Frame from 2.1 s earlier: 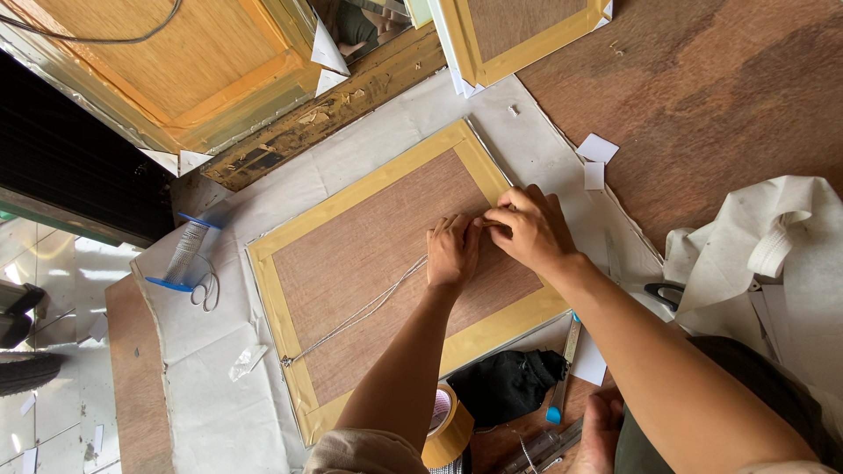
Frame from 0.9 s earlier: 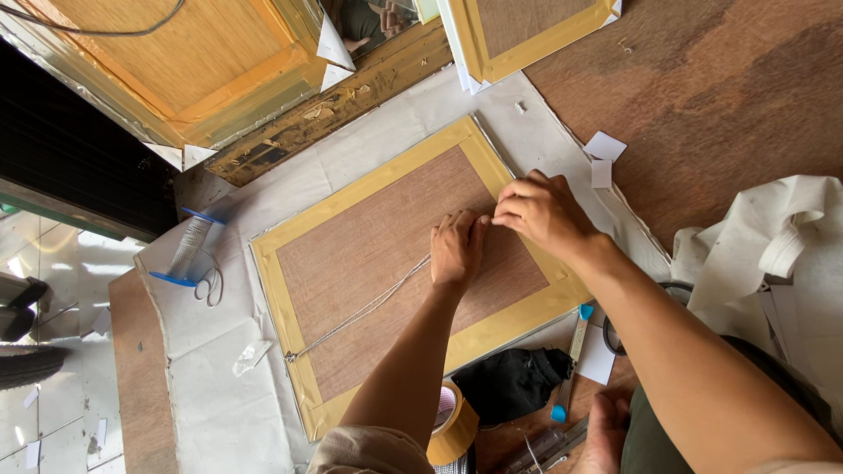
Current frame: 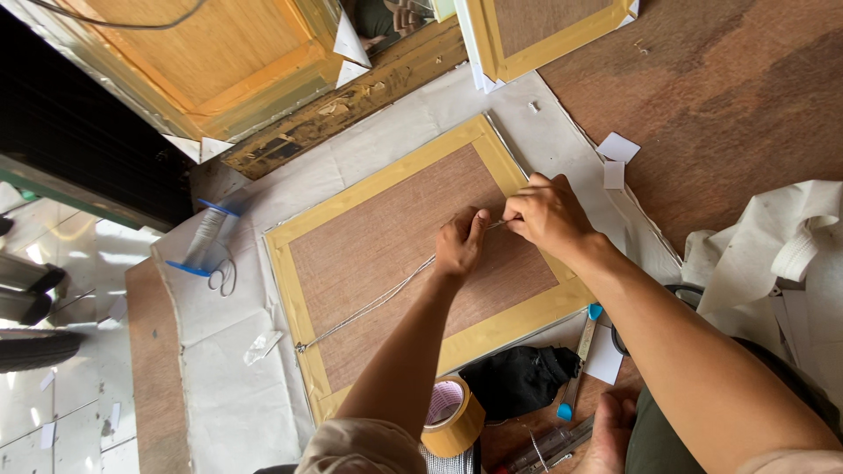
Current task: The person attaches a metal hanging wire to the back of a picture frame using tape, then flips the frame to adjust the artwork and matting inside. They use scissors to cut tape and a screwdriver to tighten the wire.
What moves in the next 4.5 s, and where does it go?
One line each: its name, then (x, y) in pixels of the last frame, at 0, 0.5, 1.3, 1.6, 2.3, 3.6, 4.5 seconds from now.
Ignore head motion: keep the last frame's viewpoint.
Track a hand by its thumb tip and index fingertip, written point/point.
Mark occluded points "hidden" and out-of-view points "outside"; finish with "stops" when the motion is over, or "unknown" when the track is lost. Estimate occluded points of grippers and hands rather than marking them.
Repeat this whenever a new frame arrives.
silver picture frame with two birch paintings: (421, 263) (408, 278) (263, 279) (109, 367) (374, 277) (381, 257) (369, 268)
white hanging cord: (419, 271) (397, 343) hidden hidden hidden hidden hidden
left hand: (486, 213)/(487, 225) (461, 396)/(441, 333) (250, 184)/(267, 173) unknown
right hand: (507, 220)/(515, 223) (482, 270)/(478, 254) (489, 391)/(474, 362) (475, 460)/(448, 401) (446, 346)/(435, 334) (466, 319)/(462, 336) (530, 317)/(531, 298)

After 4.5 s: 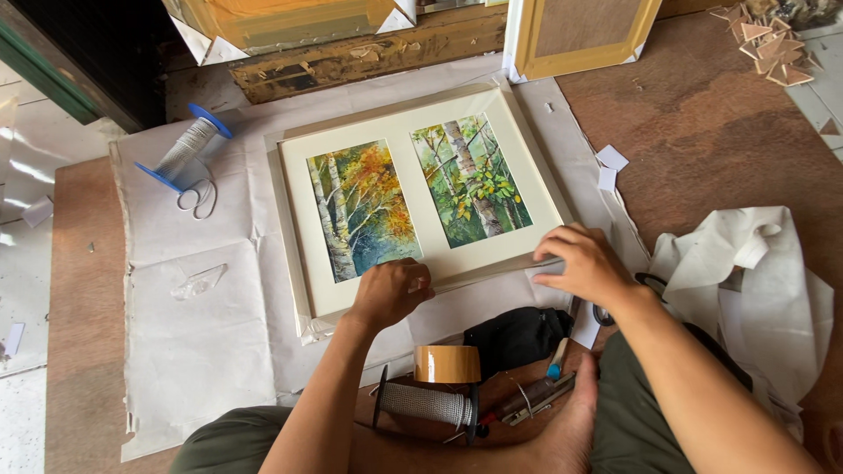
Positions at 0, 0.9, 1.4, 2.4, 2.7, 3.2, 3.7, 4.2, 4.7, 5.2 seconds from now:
clear plastic film strip: (474, 274) (474, 273) (474, 272) (471, 269) (469, 270) (388, 297) (384, 279) (400, 271) (401, 267) (410, 268)
left hand: (428, 294)/(423, 290) (422, 293)/(420, 288) (419, 288)/(419, 284) (418, 283)/(414, 278) (408, 299)/(406, 279) (318, 318)/(315, 308) (313, 300)/(314, 299) (316, 299)/(312, 296) (309, 292)/(310, 290) (302, 287)/(306, 287)
right hand: (536, 278)/(542, 261) (552, 265)/(553, 258) (552, 252)/(552, 252) (549, 241)/(551, 238) (544, 238)/(547, 233) (411, 309)/(405, 281) (401, 278)/(407, 270) (450, 265)/(454, 260) (447, 259)/(453, 253) (467, 265)/(461, 240)

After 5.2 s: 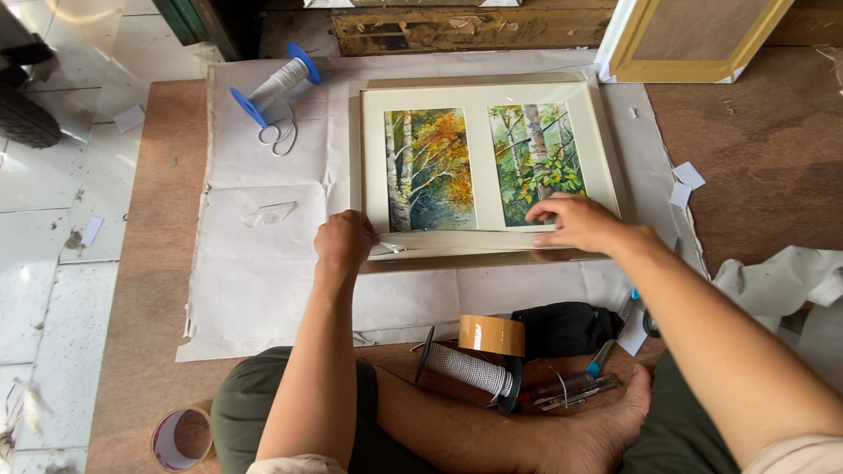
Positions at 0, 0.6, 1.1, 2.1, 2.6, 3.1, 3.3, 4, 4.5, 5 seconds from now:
black cloth: (564, 328) (564, 328) (564, 328) (561, 257) (541, 263) (561, 255) (540, 258) (404, 257) (381, 255) (403, 260)
clear plastic film strip: (474, 241) (500, 239) (524, 183) (529, 187) stops
left hand: (367, 238)/(371, 238) (367, 241)/(370, 242) (363, 223)/(368, 219) (348, 194)/(326, 193) (373, 218)/(351, 216) (367, 216)/(354, 215) (364, 212)/(357, 216) (356, 211)/(356, 217) stops
right hand: (536, 247)/(533, 222) (602, 242)/(603, 230) (602, 213)/(611, 191) (559, 280)/(542, 264) (545, 278)/(525, 270) (559, 279)/(543, 264) (539, 279)/(524, 267) (403, 263)/(389, 274) (367, 274)/(344, 274) (397, 277)/(377, 274)

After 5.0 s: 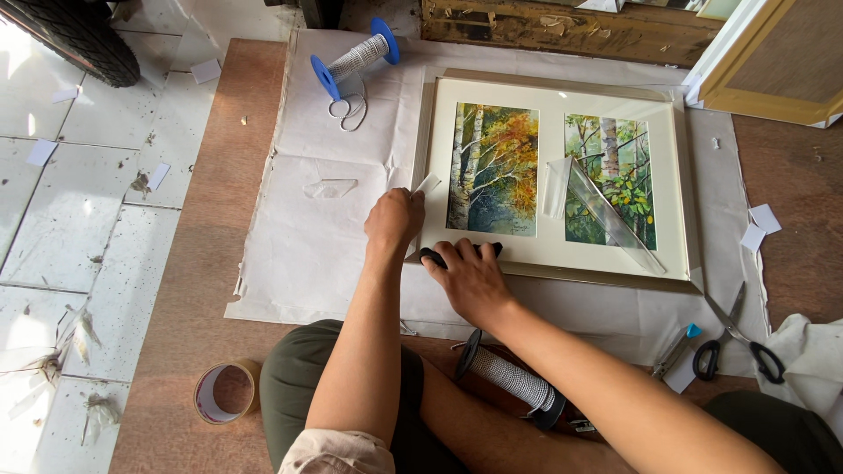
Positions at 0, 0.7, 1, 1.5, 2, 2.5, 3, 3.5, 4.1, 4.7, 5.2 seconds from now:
black cloth: (450, 254) (757, 360) stops
clear plastic film strip: (593, 199) (593, 199) (601, 213) (650, 298) (610, 309) (612, 308) (645, 313) (559, 281) (601, 294) (622, 304) (597, 287)
left hand: (418, 197)/(410, 207) (548, 218)/(558, 237) (578, 260)/(585, 274) (591, 306)/(586, 318) (618, 304)/(608, 305) (625, 282)/(634, 272) (629, 259)/(628, 266) (565, 232)/(568, 254) (594, 307)/(604, 309) (617, 314)/(624, 308) (573, 281)/(571, 281)
right hand: (451, 271)/(430, 265) (638, 288)/(663, 288) (631, 262)/(634, 258) (603, 314)/(612, 298) (630, 312)/(620, 312) (594, 305)/(585, 305) (637, 302)/(625, 308) (586, 309)/(579, 311) (621, 290)/(609, 280) (614, 303)/(594, 294) (598, 309)/(600, 320)

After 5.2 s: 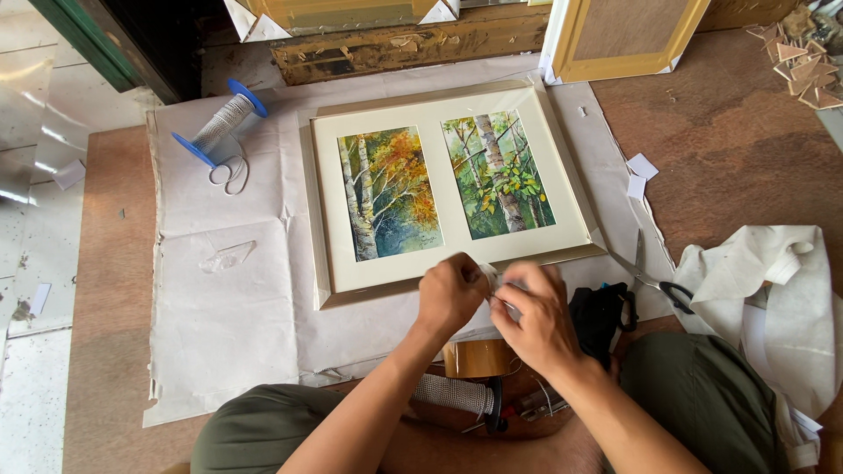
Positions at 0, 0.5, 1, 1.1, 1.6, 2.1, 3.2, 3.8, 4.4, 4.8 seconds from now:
silver picture frame with two birch paintings: (441, 184) (441, 184) (441, 184) (441, 184) (441, 184) (441, 184) (441, 184) (439, 189) (590, 208) (520, 220)
clear plastic film strip: (491, 279) (495, 287) (507, 307) (507, 304) (499, 293) (506, 286) (37, 193) outside stops
left hand: (477, 278)/(476, 278) (506, 280)/(492, 277) (511, 300)/(514, 297) (503, 300)/(508, 303) (502, 292)/(485, 278) (505, 294)/(506, 282) (161, 297)/(177, 296) (306, 218)/(284, 239) (369, 240)/(405, 274) (402, 273)/(422, 265)
right hand: (496, 300)/(501, 310) (519, 277)/(506, 284) (514, 281)/(518, 298) (513, 283)/(510, 300) (504, 293)/(497, 287) (512, 303)/(506, 299) (581, 246)/(581, 241) (577, 182)/(588, 206) (749, 309)/(722, 310) unknown

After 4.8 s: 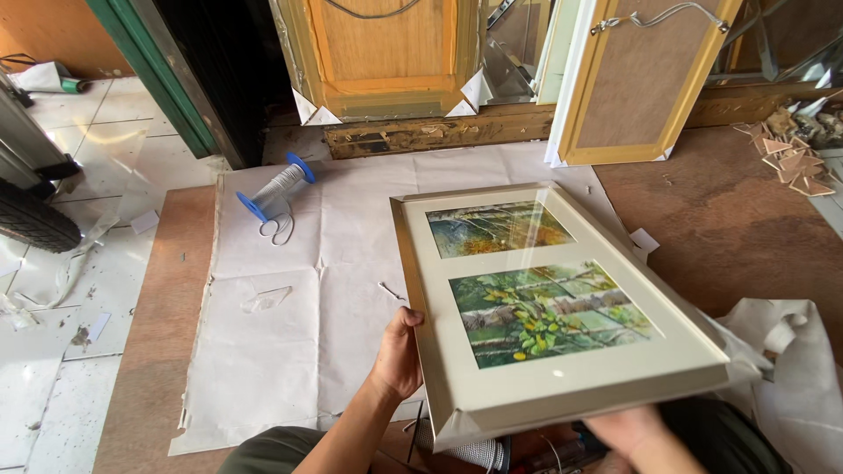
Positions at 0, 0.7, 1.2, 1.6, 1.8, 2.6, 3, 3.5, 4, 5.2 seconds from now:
silver picture frame with two birch paintings: (527, 276) (527, 247) (483, 256) (470, 271) (457, 257) stops
left hand: (421, 317)/(439, 312) (333, 252)/(395, 250) (343, 245)/(357, 250) (392, 266)/(360, 249) (468, 375)/(468, 346) (460, 358)/(454, 353) (459, 355)/(456, 352) (460, 349)/(458, 346) (458, 343)/(458, 340) (455, 335)/(460, 332)

